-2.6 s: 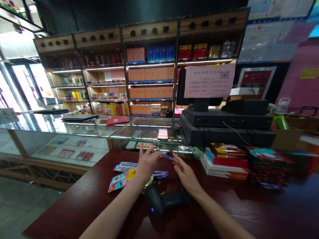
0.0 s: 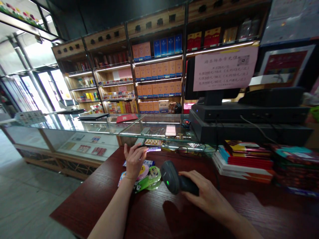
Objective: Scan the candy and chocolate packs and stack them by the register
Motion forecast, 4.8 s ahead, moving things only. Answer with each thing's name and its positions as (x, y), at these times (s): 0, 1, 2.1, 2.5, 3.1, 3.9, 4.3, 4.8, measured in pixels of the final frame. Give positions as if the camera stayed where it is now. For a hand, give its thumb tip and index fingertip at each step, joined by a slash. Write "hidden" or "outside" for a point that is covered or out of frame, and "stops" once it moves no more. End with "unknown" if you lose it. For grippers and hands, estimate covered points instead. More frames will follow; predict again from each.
purple candy stick: (154, 149) (158, 150) (180, 157) (190, 155) (226, 160) (303, 189) (308, 194) (307, 193)
black handheld barcode scanner: (178, 181) (171, 201) (175, 198) stops
left hand: (145, 152)/(148, 150) (149, 152)/(152, 150) (171, 159)/(174, 158) (178, 154)/(180, 152) (211, 159)/(213, 159) (281, 200)/(289, 183) (294, 212)/(297, 194) (294, 210)/(294, 191)
right hand: (184, 191)/(178, 176) (179, 221)/(171, 194) (193, 171)/(191, 155) (203, 168)/(201, 152) (246, 179)/(240, 160) outside outside outside

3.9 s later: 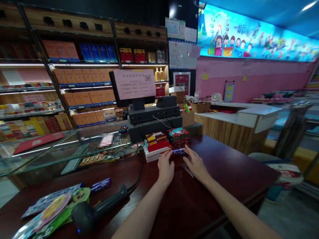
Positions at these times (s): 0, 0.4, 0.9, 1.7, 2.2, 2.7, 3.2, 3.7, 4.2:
left hand: (171, 163)/(173, 151) (178, 166)/(179, 155) (179, 165)/(179, 154) (179, 164)/(178, 153) (174, 164)/(175, 155) (155, 165)/(160, 158) (128, 169)/(132, 162) (100, 179)/(106, 173) (90, 181)/(93, 183)
right hand: (185, 157)/(185, 145) (189, 158)/(188, 145) (189, 158)/(189, 146) (189, 159)/(189, 146) (186, 160)/(185, 147) (168, 165)/(166, 152) (144, 171)/(141, 157) (119, 180)/(117, 166) (106, 185)/(106, 173)

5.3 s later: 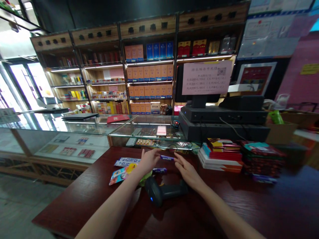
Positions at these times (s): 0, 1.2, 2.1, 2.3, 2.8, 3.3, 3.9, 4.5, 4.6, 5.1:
purple candy stick: (167, 158) (167, 154) (168, 155) (168, 156) (168, 156) (155, 149) (151, 148) stops
black handheld barcode scanner: (164, 192) (164, 192) (164, 192) (164, 192) (164, 192) (164, 192) (163, 189) (169, 177) (169, 177) (162, 192)
left hand: (158, 158)/(162, 151) (159, 158)/(161, 151) (160, 158)/(161, 152) (160, 157)/(161, 153) (162, 158)/(162, 156) (150, 151)/(150, 148) (146, 151)/(147, 147) stops
right hand: (176, 163)/(173, 153) (179, 163)/(178, 151) (181, 163)/(178, 151) (181, 163)/(178, 151) (179, 165)/(174, 156) (172, 204)/(163, 173) (172, 196)/(161, 174) (176, 184)/(170, 162) (176, 184)/(170, 162) (171, 200)/(160, 178)

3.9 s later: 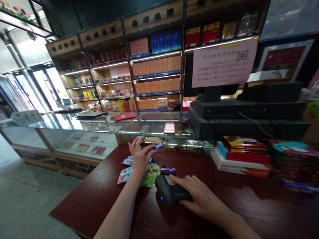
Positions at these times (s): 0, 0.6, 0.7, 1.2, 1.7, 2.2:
purple candy stick: (158, 147) (160, 149) (160, 149) (160, 148) (164, 150) (176, 151)
black handheld barcode scanner: (172, 193) (178, 180) (178, 181) (171, 196) (171, 197) (174, 197)
left hand: (154, 150)/(154, 146) (155, 151)/(156, 147) (155, 151)/(155, 147) (155, 151)/(156, 147) (157, 151)/(158, 147) (166, 151)/(167, 148)
right hand: (182, 201)/(170, 176) (187, 188)/(179, 163) (187, 188)/(179, 163) (181, 205)/(169, 180) (179, 209)/(169, 178) (190, 169)/(191, 150)

